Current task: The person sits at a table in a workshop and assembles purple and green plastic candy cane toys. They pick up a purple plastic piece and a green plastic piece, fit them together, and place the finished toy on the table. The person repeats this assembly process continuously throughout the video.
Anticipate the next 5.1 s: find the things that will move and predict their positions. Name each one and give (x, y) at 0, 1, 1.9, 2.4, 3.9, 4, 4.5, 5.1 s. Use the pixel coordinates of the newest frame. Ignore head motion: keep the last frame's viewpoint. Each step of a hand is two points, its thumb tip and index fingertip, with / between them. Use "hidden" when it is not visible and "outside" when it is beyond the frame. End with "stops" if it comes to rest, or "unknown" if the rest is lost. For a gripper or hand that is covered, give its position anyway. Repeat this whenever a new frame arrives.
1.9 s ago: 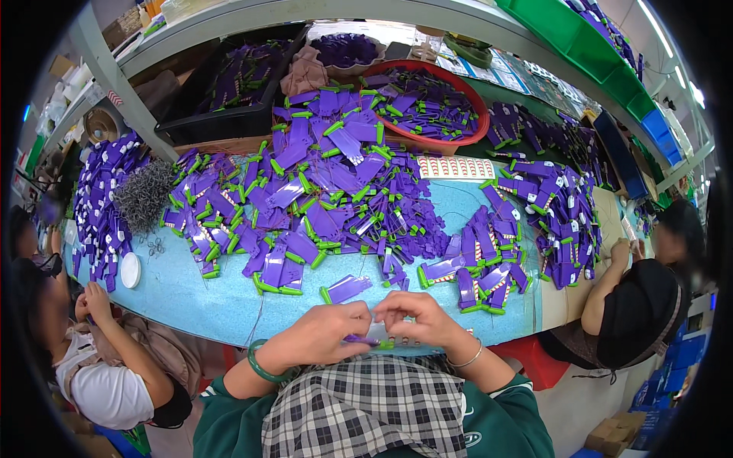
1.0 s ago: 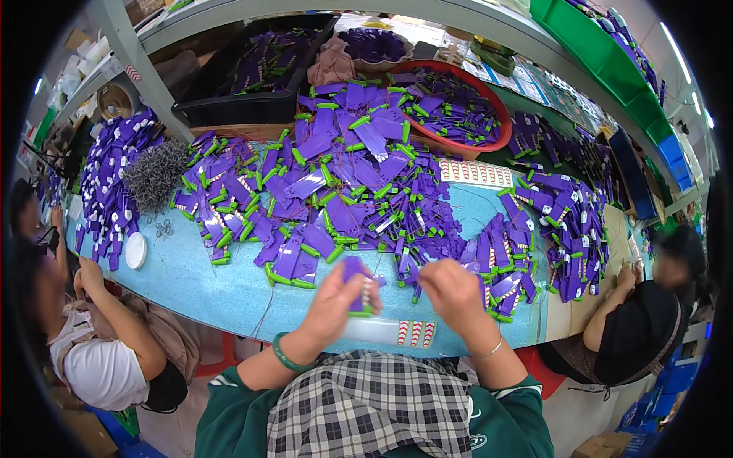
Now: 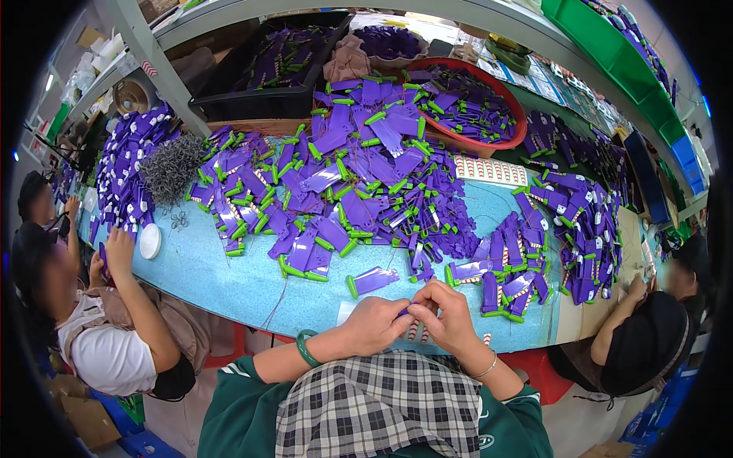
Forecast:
purple and green plastic toy: (372, 281) (385, 299) (384, 286) (392, 286) (410, 316) (408, 320) (402, 315) (405, 323)
red and white teeth sticker: (412, 329) (405, 329) (414, 291) (410, 289) (400, 318) (395, 324) (412, 318) (419, 318)
left hand: (411, 318)/(406, 317) (387, 305)/(393, 295) (390, 295)/(399, 282) (393, 300)/(406, 272) (412, 311)/(410, 338) (412, 309)/(415, 339) (390, 319)/(392, 323) (388, 322)/(394, 325)
right hand: (409, 309)/(418, 303) (409, 321)/(409, 315) (408, 301)/(413, 296) (403, 299)/(410, 297) (395, 322)/(393, 308) (406, 311)/(393, 311) (407, 297)/(406, 300) (419, 343)/(420, 359)

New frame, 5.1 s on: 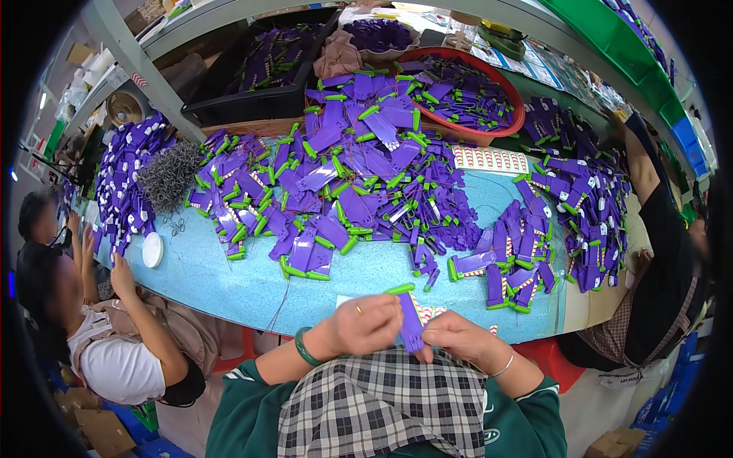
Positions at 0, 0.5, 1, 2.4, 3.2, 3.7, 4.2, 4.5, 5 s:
purple and green plastic toy: (409, 319) (484, 271) (467, 276) (402, 308) (405, 308) (411, 314) (411, 312) (407, 306) (395, 299)
red and white teeth sticker: (423, 314) (495, 273) (479, 276) (413, 309) hidden hidden hidden hidden (405, 307)
left hand: (392, 319)/(398, 322) (426, 289)/(423, 280) (441, 285)/(447, 276) (413, 320)/(416, 312) (415, 319)/(415, 318) (418, 326)/(416, 321) (417, 322)/(416, 316) (415, 313)/(416, 315) (404, 301)/(408, 306)
right hand: (423, 339)/(425, 355) (481, 281)/(483, 269) (465, 289)/(466, 270) (411, 338)/(411, 304) (447, 244)/(450, 198) (440, 214)/(425, 179) (472, 214)/(479, 173) (490, 248)/(492, 223) (455, 235)/(450, 208)

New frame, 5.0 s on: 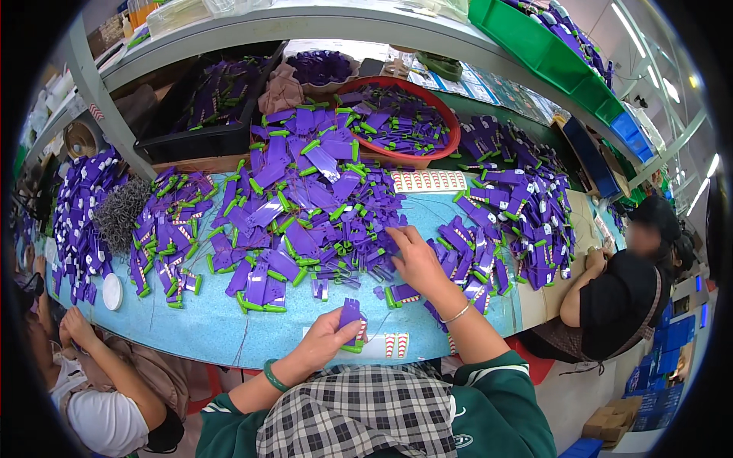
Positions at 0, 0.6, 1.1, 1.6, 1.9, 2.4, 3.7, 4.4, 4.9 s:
purple and green plastic toy: (352, 323) (346, 320) (359, 315) (241, 286) (298, 300) (370, 322) hidden hidden hidden
purple and green plastic toy: (283, 266) (283, 266) (283, 266) (283, 266) (283, 266) (283, 266) (296, 281) (350, 313) (352, 320)
red and white teeth sticker: (362, 329) (356, 326) (310, 308) (253, 282) (310, 300) hidden hidden hidden hidden
small purple plastic clip: hidden hidden hidden (381, 288) (377, 282) (382, 313) hidden hidden hidden
left hand: (361, 324)/(365, 328) (355, 321)/(359, 325) (361, 318)/(361, 311) (242, 284)/(246, 270) (300, 295)/(307, 286) (378, 328)/(375, 321) (290, 292)/(297, 275) (359, 331)/(333, 280) (359, 322)/(364, 317)
right hand: (401, 256)/(394, 231) (405, 234)/(403, 224) (364, 331)/(369, 323) (387, 295)/(391, 289) (379, 293)/(380, 286) (381, 317)/(387, 312) (389, 345)/(388, 332) (372, 337)/(377, 329) (375, 334)/(375, 330)

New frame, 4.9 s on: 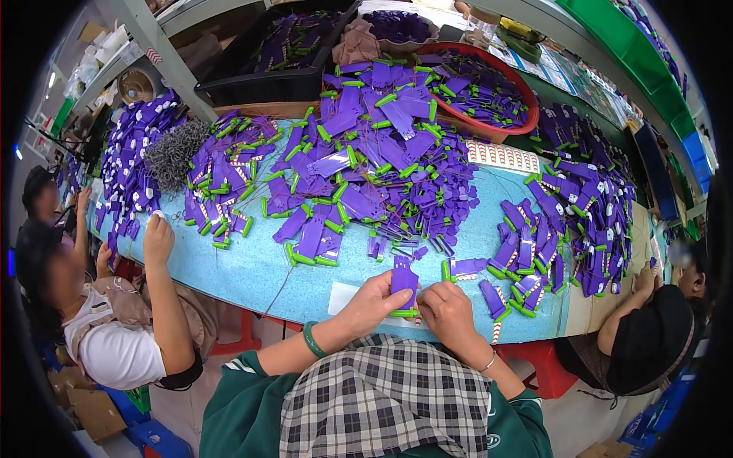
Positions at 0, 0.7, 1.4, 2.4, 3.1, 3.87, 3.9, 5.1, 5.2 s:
red and white teeth sticker: hidden hidden hidden (411, 314) (460, 304) (443, 283) (442, 283) (440, 299) (444, 299)
left hand: (410, 290)/(415, 286) (414, 298)/(418, 297) (416, 305)/(420, 305) (412, 296)/(421, 300) (421, 291)/(422, 297) (414, 296)/(426, 264) (414, 296)/(426, 263) (423, 305)/(430, 292) (423, 299)/(433, 295)
right hand: (421, 306)/(423, 302) (422, 306)/(424, 302) (422, 307)/(424, 302) (428, 309)/(430, 304) (445, 292)/(456, 265) (422, 292)/(430, 292) (422, 292)/(430, 292) (427, 300)/(439, 295) (421, 302)/(435, 280)

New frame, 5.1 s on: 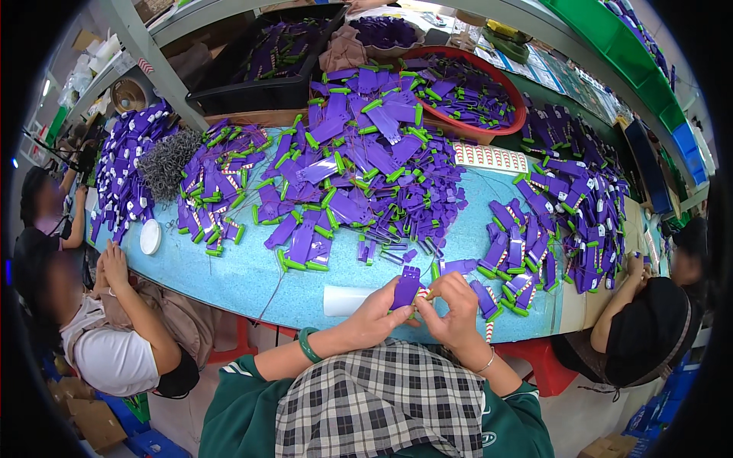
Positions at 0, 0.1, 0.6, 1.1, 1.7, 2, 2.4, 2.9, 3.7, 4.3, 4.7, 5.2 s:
purple and green plastic toy: (405, 291) (407, 291) (408, 322) (412, 308) (410, 316) (445, 275) (412, 301) (420, 283) (394, 292) (381, 302) (345, 267) (390, 289)
red and white teeth sticker: (420, 297) (423, 297) (405, 324) (423, 312) (422, 305) (425, 298) (429, 290) (434, 281) (409, 300) (391, 307) (356, 267) (402, 290)
small purple plastic clip: hidden hidden hidden hidden hidden hidden hidden hidden hidden hidden (440, 244) (409, 293)
left hand: (413, 306)/(420, 294) (413, 301)/(423, 296) (420, 301)/(408, 334) (399, 316)/(401, 322) (394, 322)/(397, 322) (399, 281)/(402, 272) (410, 303)/(410, 291) (393, 281)/(393, 267) (406, 283)/(414, 294) (389, 283)/(393, 298) (350, 251)/(354, 245) (400, 284)/(404, 277)
right hand: (418, 302)/(430, 296) (411, 304)/(425, 282) (425, 299)/(405, 297) (415, 290)/(416, 301) (429, 333)/(428, 346) (440, 291)/(438, 286) (421, 307)/(415, 287) (426, 297)/(430, 271) (405, 316)/(411, 300) (437, 282)/(445, 281) (444, 247)/(448, 240) (424, 296)/(418, 290)

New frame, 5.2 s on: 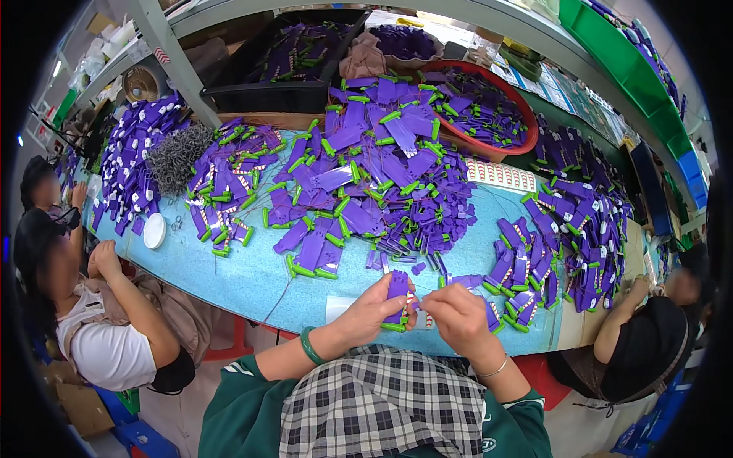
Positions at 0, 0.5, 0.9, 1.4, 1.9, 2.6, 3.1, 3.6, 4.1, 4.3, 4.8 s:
purple and green plastic toy: (397, 300) (402, 299) (410, 307) (412, 314) (500, 272) hidden hidden hidden hidden hidden hidden
purple and green plastic toy: (309, 252) (309, 252) (309, 252) (309, 252) (353, 274) (405, 298) (399, 291) (406, 288) (406, 291) (409, 294) (418, 314)
red and white teeth sticker: (429, 318) (429, 318) (429, 318) (429, 318) (429, 318) (429, 318) (426, 295) (425, 289) (423, 297) (423, 303) (409, 320)
left hand: (408, 296)/(412, 289) (413, 302)/(415, 298) (418, 316)/(414, 306) (420, 317)/(413, 321) (310, 261)/(303, 249) (414, 313)/(416, 308) (409, 298)/(416, 286) (407, 300)/(420, 275) (418, 310)/(424, 287) (419, 313)/(428, 294) (422, 305)/(424, 333)
right hand: (432, 309)/(427, 303) (425, 305)/(425, 297) (419, 305)/(427, 301) (418, 304)/(426, 305) (494, 277)/(500, 263) (426, 316)/(432, 311) (420, 302)/(426, 297) (417, 301)/(423, 298) (416, 304)/(425, 305) (422, 305)/(431, 306) (408, 314)/(406, 305)

